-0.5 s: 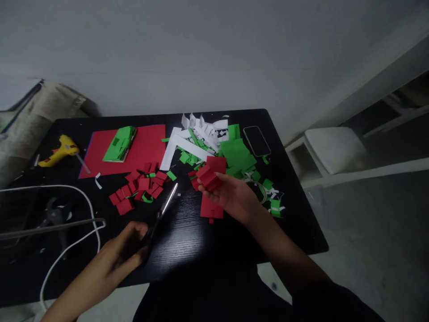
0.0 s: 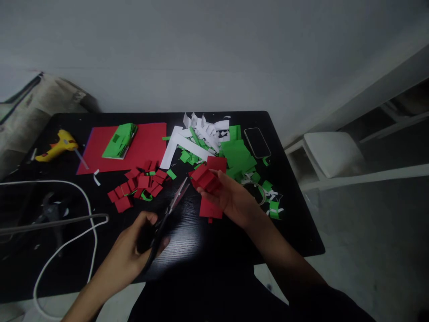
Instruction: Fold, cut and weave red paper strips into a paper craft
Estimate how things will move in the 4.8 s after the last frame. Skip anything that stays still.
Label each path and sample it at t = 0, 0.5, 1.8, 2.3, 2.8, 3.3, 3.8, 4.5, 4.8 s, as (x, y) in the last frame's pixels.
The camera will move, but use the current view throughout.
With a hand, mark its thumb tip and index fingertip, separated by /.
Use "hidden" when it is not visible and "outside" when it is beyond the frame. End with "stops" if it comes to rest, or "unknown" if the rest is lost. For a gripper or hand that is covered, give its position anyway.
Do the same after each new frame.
black-handled scissors: (166, 217) (177, 213) (177, 212) (177, 212) (177, 212) (168, 215) (171, 220) (179, 218) (180, 215)
pleated red paper strip: (204, 179) (202, 181) (201, 186) (201, 186) (201, 188) (200, 187) (199, 189) (203, 179) (200, 182)
left hand: (164, 237)/(156, 227) (172, 231)/(167, 220) (172, 228)/(167, 221) (170, 229)/(167, 223) (169, 230)/(166, 225) (176, 229)/(165, 226) (176, 230)/(166, 236) (181, 236)/(169, 228) (179, 230)/(169, 224)
right hand: (216, 169)/(206, 172) (207, 183)/(207, 174) (203, 189)/(206, 178) (203, 189)/(205, 178) (202, 189)/(205, 179) (200, 191)/(205, 180) (204, 192)/(212, 179) (210, 182)/(216, 173) (206, 185)/(209, 173)

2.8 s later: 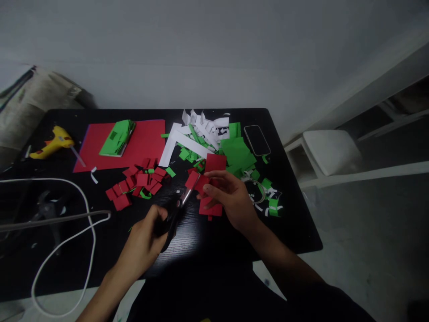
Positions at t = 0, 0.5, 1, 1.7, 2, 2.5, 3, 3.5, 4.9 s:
black-handled scissors: (176, 210) (168, 213) (170, 218) (178, 215) (179, 213) (180, 212) (180, 211) (180, 211) (171, 221)
pleated red paper strip: (201, 185) (200, 185) (199, 187) (203, 176) (200, 179) (197, 183) (197, 183) (199, 185) (200, 204)
left hand: (169, 228)/(166, 223) (176, 227)/(165, 223) (176, 227)/(166, 234) (180, 234)/(169, 226) (179, 228)/(169, 222) (180, 224)/(171, 220) (177, 225)/(170, 222) (174, 228)/(169, 223) (153, 232)/(155, 229)
right hand: (202, 187)/(205, 176) (199, 188)/(205, 178) (203, 190)/(212, 177) (210, 179)/(215, 171) (206, 183)/(209, 171) (200, 189)/(205, 174) (201, 189)/(205, 174) (200, 189)/(205, 174) (193, 215)/(201, 192)

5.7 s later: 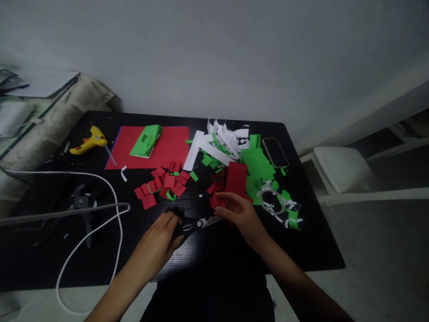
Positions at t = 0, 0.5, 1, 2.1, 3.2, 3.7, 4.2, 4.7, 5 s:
black-handled scissors: (196, 224) (202, 225) hidden hidden (208, 223) stops
pleated red paper strip: (216, 202) (226, 204) (216, 222) (210, 220) (227, 164) (225, 162) (229, 164) (226, 166) (225, 165)
left hand: (179, 232)/(182, 227) (186, 232)/(189, 228) (213, 230)/(214, 206) (216, 228)/(203, 222) (226, 164)/(223, 144) (223, 160)/(218, 157) (217, 159)/(226, 164) (220, 158)/(222, 152) (225, 161)/(224, 162)
right hand: (214, 208)/(216, 195) (224, 209)/(222, 197) (217, 233)/(214, 210) (214, 226)/(213, 210) (230, 167)/(232, 166) (230, 161)/(232, 159) (241, 161)/(236, 159) (230, 163)/(230, 159) (228, 164)/(228, 159)

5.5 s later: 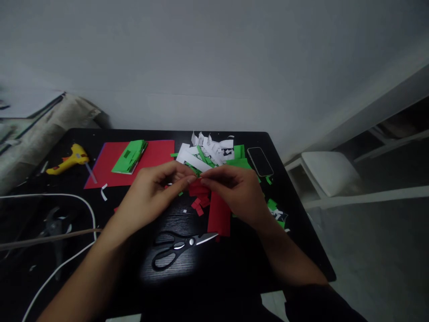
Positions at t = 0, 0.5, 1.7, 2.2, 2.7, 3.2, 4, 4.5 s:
pleated red paper strip: (197, 184) (198, 183) (198, 185) (197, 184) (193, 179) (195, 180) (197, 183) (191, 172)
left hand: (196, 179)/(197, 178) (195, 177)/(196, 178) (197, 180)/(199, 177) (196, 178)/(194, 179) (188, 171)/(186, 172) (190, 173)/(193, 173) (192, 177)/(195, 179) (183, 166)/(184, 166)
right hand: (200, 181)/(199, 176) (201, 178)/(201, 175) (198, 181)/(200, 181) (201, 181)/(202, 182) (195, 194)/(198, 173) (199, 183)/(199, 181) (199, 183)/(201, 180) (206, 184)/(195, 172)

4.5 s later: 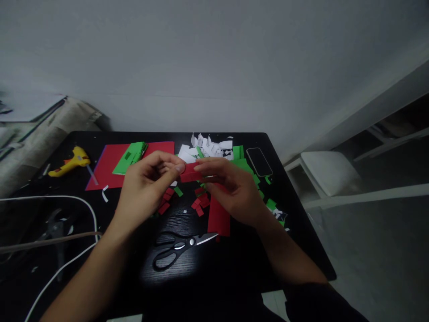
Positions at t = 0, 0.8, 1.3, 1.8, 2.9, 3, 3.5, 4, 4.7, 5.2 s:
pleated red paper strip: (191, 172) (200, 170) (196, 165) (199, 164) (201, 167) (200, 168) (200, 166) (201, 166) stops
left hand: (183, 166)/(184, 166) (194, 180)/(200, 177) (191, 174)/(197, 174) (195, 178)/(199, 176) (198, 176)/(189, 174) (199, 176)/(188, 173) (198, 174)/(186, 170) (198, 174)/(187, 170) (197, 175)/(188, 166) (200, 179)/(197, 156)
right hand: (206, 184)/(195, 171) (204, 176)/(203, 173) (203, 178)/(201, 167) (203, 178)/(200, 171) (201, 180)/(214, 174) (202, 178)/(217, 170) (201, 174)/(210, 165) (200, 179)/(208, 166) (200, 179)/(208, 164) (201, 179)/(204, 168)

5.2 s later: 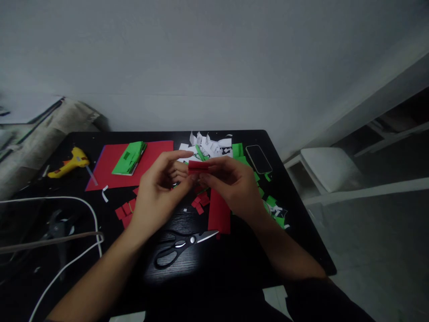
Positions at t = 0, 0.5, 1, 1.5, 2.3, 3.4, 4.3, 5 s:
pleated red paper strip: (198, 167) (198, 175) (199, 177) (199, 174) (197, 175) (196, 182) (201, 178) (201, 172)
left hand: (198, 177)/(195, 154) (196, 177)/(198, 163) (196, 176)/(200, 174) (196, 175)/(198, 171) (197, 179)/(194, 165) (199, 186)/(198, 167) (197, 184)/(198, 174) (199, 181)/(200, 170)
right hand: (199, 176)/(202, 165) (199, 176)/(201, 172) (204, 174)/(203, 172) (204, 171)/(203, 170) (200, 180)/(202, 169) (200, 181)/(202, 176) (205, 182)/(208, 168) (202, 178)/(201, 165)

